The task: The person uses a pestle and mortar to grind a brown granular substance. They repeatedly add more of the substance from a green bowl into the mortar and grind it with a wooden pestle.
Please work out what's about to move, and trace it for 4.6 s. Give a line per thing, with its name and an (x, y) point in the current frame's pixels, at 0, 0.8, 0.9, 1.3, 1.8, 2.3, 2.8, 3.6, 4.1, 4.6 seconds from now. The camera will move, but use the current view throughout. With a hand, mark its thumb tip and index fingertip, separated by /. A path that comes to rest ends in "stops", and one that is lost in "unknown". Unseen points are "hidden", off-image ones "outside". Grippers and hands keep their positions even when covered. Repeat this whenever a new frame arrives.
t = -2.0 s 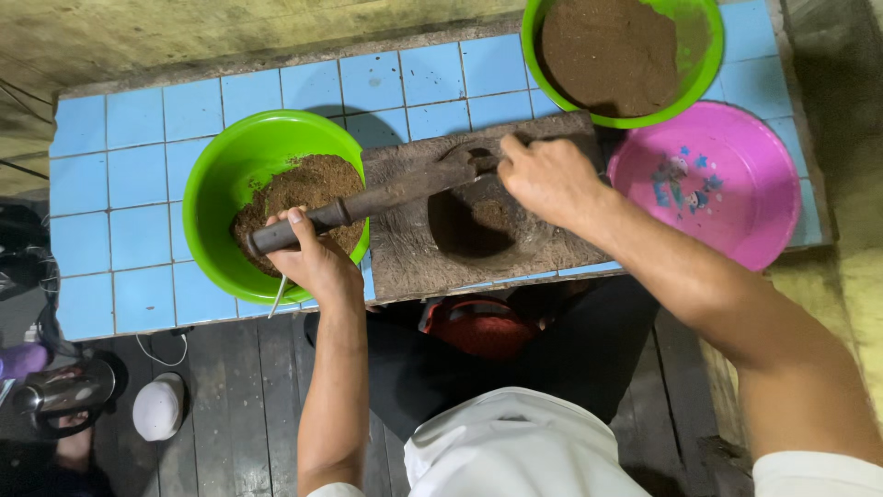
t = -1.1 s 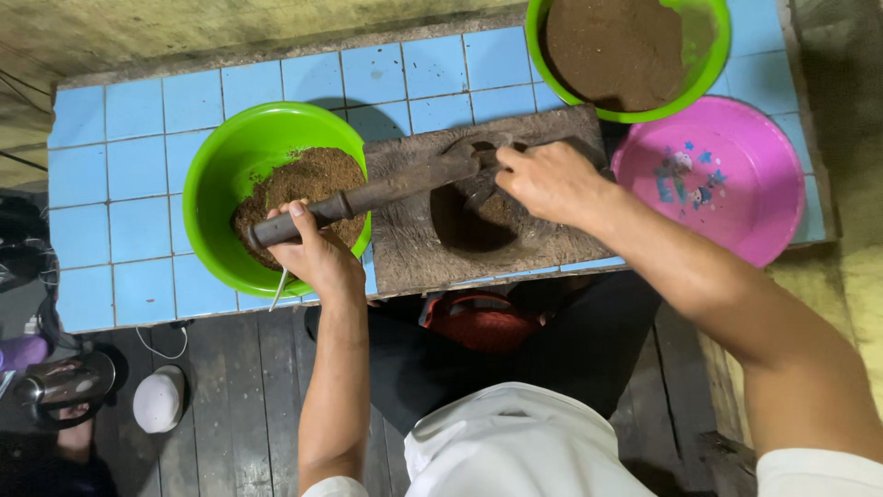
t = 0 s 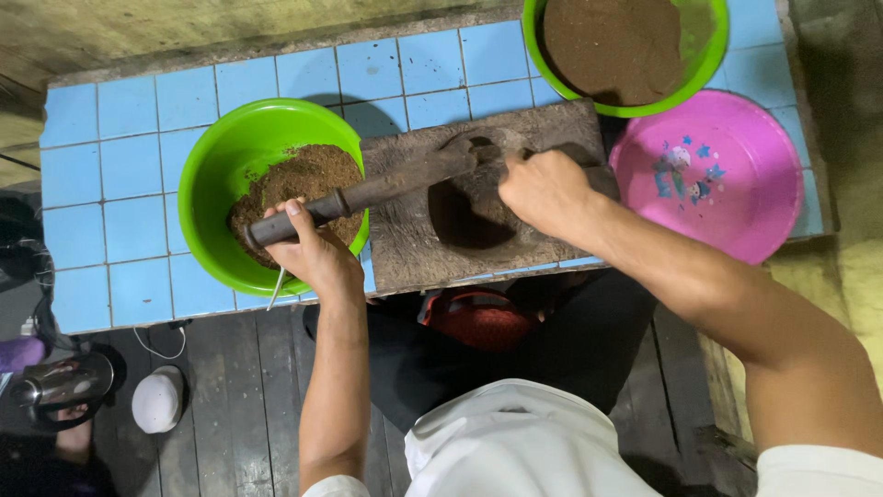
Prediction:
metal spoon: (502, 191) (510, 206) (507, 195) (500, 191) (501, 194) (498, 183) (489, 171) (519, 188) (503, 155) (520, 206)
right hand: (522, 191)/(521, 195) (536, 211)/(532, 199) (534, 194)/(528, 187) (523, 189)/(519, 181) (519, 189)/(519, 192) (522, 177)/(517, 173) (512, 167)/(511, 169) (546, 184)/(550, 185) (533, 156)/(532, 157) (551, 204)/(551, 202)

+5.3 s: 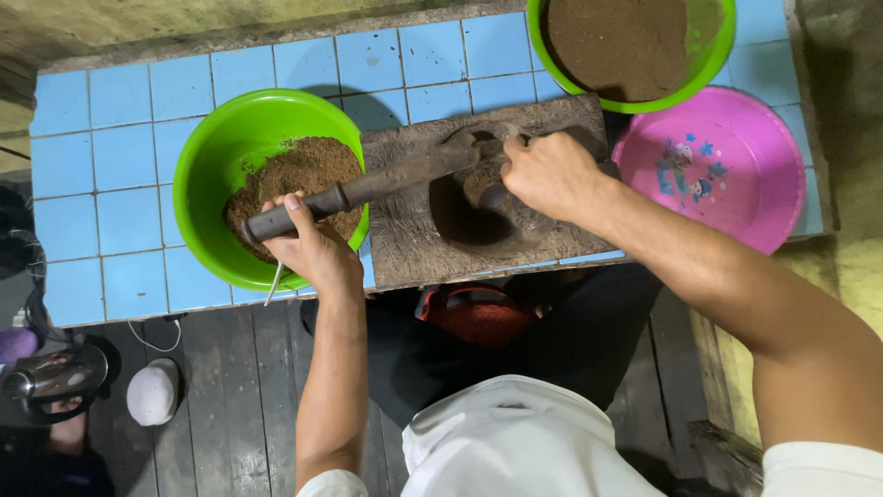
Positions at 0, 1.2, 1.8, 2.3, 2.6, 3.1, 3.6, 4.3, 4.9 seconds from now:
metal spoon: (506, 192) (478, 190) (507, 174) (504, 201) (503, 161) (509, 159) (513, 204) (507, 191) (514, 183)
right hand: (524, 177)/(522, 174) (494, 187)/(502, 192) (532, 177)/(534, 181) (524, 193)/(527, 198) (530, 163)/(527, 160) (534, 163)/(534, 166) (527, 187)/(532, 193) (528, 183)/(527, 187) (537, 182)/(537, 187)

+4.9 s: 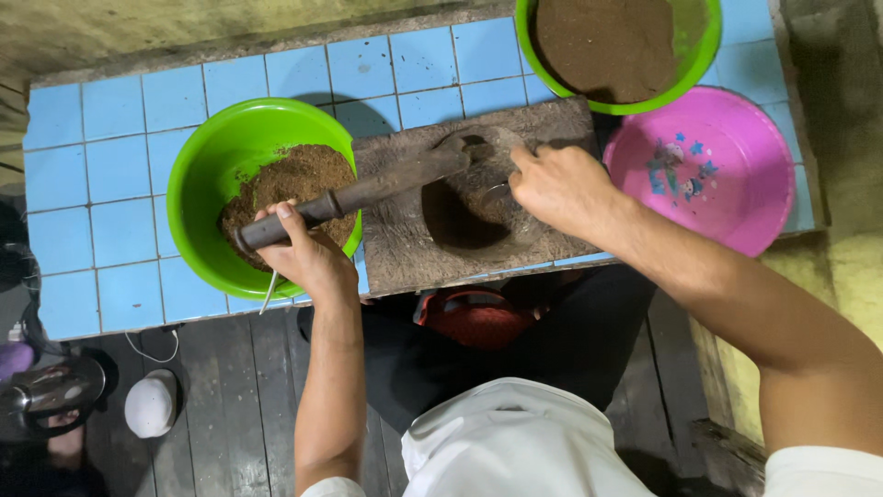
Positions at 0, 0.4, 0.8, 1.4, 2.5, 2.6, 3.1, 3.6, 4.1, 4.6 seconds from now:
dark wooden pestle: (353, 197) (355, 197) (354, 198) (355, 198) (355, 198) (355, 197) (354, 197) (355, 198) (355, 200) (369, 209)
metal spoon: (505, 185) (500, 191) (494, 179) (487, 165) (490, 176) (493, 186) (499, 208) (491, 195) (513, 181) (524, 44)
left hand: (281, 209)/(262, 219) (282, 210)/(260, 218) (281, 209)/(259, 218) (283, 208)/(262, 218) (282, 210)/(261, 219) (281, 210)/(260, 219) (281, 209)/(261, 218) (281, 210)/(260, 221) (281, 212)/(261, 221) (231, 224)/(272, 232)
right hand: (528, 184)/(528, 189) (513, 171)/(512, 173) (513, 191)/(515, 195) (514, 163)/(512, 168) (512, 193)/(517, 198) (522, 207)/(521, 204) (520, 202)/(519, 202) (511, 188)/(511, 191) (533, 189)/(541, 186) (553, 76)/(540, 74)

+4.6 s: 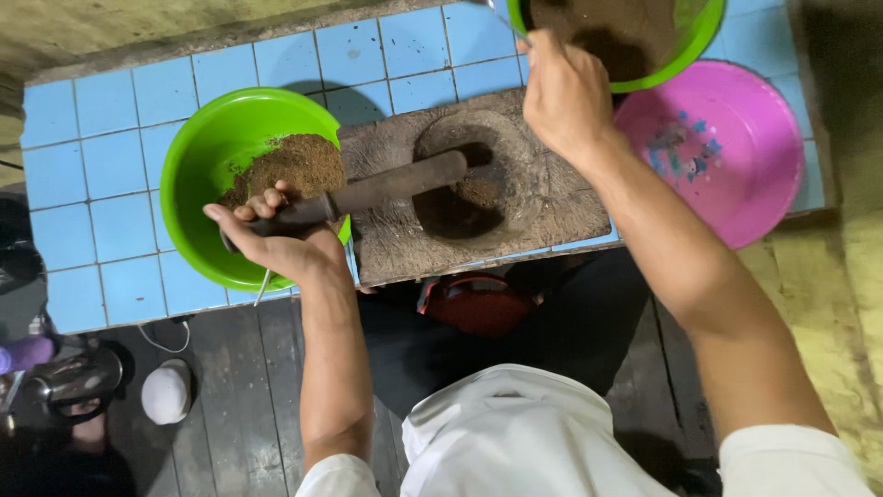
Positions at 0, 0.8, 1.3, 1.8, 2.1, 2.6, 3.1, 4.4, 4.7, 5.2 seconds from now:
dark wooden pestle: (349, 199) (456, 183) (452, 201) (466, 188) (464, 217) (474, 208) (460, 237) (472, 215) (461, 232) (483, 226)
metal spoon: (505, 21) (489, 21) (496, 13) (493, 18) (487, 16) (499, 21) (482, 10) (486, 15) (478, 7) (477, 12)
left hand: (207, 217)/(250, 224) (451, 137)/(447, 179) (451, 186)/(436, 219) (482, 156)/(460, 202) (445, 200)/(440, 240) (486, 186)/(459, 226) (450, 214)/(433, 260) (485, 229)/(464, 260) (458, 246)/(446, 277) (501, 251)/(476, 276)
right hand: (537, 54)/(524, 52) (528, 58)/(517, 49) (522, 45)/(513, 37) (522, 46)/(509, 40) stops

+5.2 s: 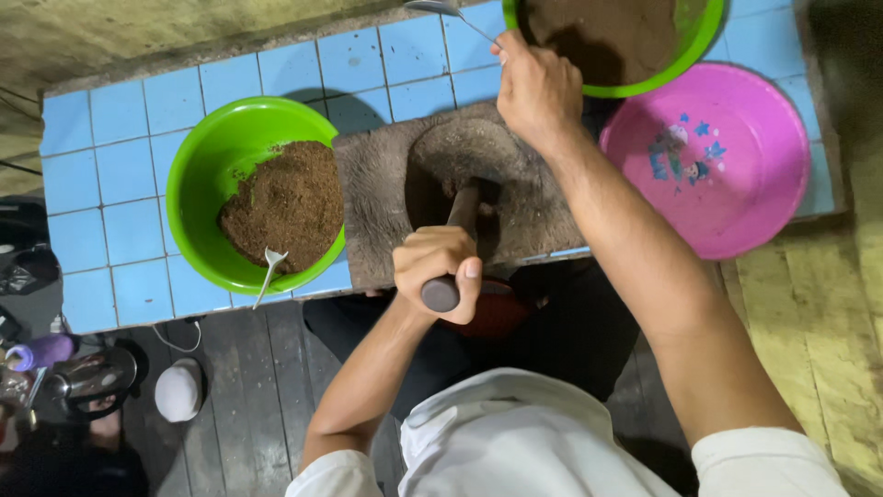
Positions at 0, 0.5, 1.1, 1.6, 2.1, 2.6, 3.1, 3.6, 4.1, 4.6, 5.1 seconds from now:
dark wooden pestle: (458, 233) (434, 243) (447, 231) (437, 204) (425, 240) (453, 217) (424, 233) (427, 230) (428, 214) (414, 232) (438, 231)
left hand: (473, 259)/(453, 282) (428, 249)/(413, 285) (450, 227)/(432, 261) (453, 173)/(425, 220) (409, 226)/(398, 264) (466, 219)/(443, 254) (397, 249)/(399, 283) (407, 220)/(405, 258) (444, 189)/(420, 234) (390, 235)/(388, 273) (431, 223)/(421, 261)

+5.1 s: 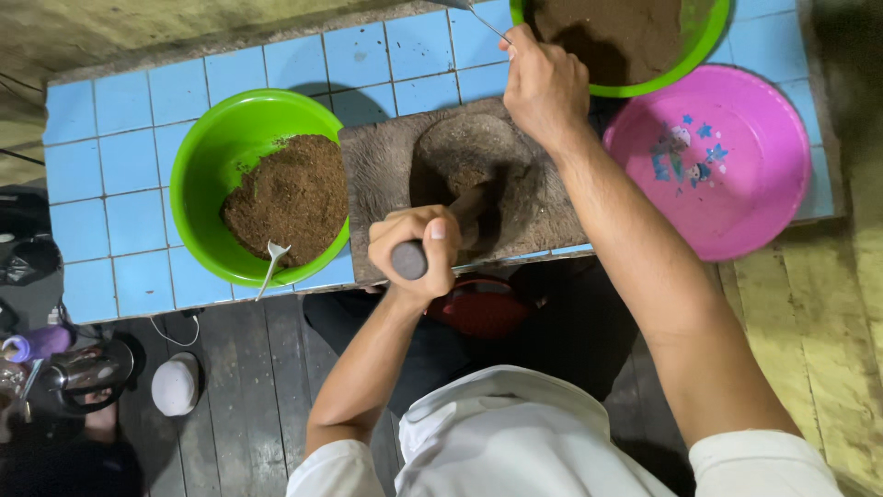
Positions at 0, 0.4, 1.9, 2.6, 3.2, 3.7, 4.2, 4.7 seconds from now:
dark wooden pestle: (447, 224) (438, 224) (448, 235) (441, 236) (461, 216) (439, 206) (444, 231) (455, 206)
left hand: (441, 215)/(430, 253) (431, 251)/(416, 279) (446, 283)/(430, 301) (438, 242)/(424, 273) (480, 211)/(461, 244) (432, 213)/(423, 242) (432, 230)/(426, 266) (469, 210)/(449, 243)

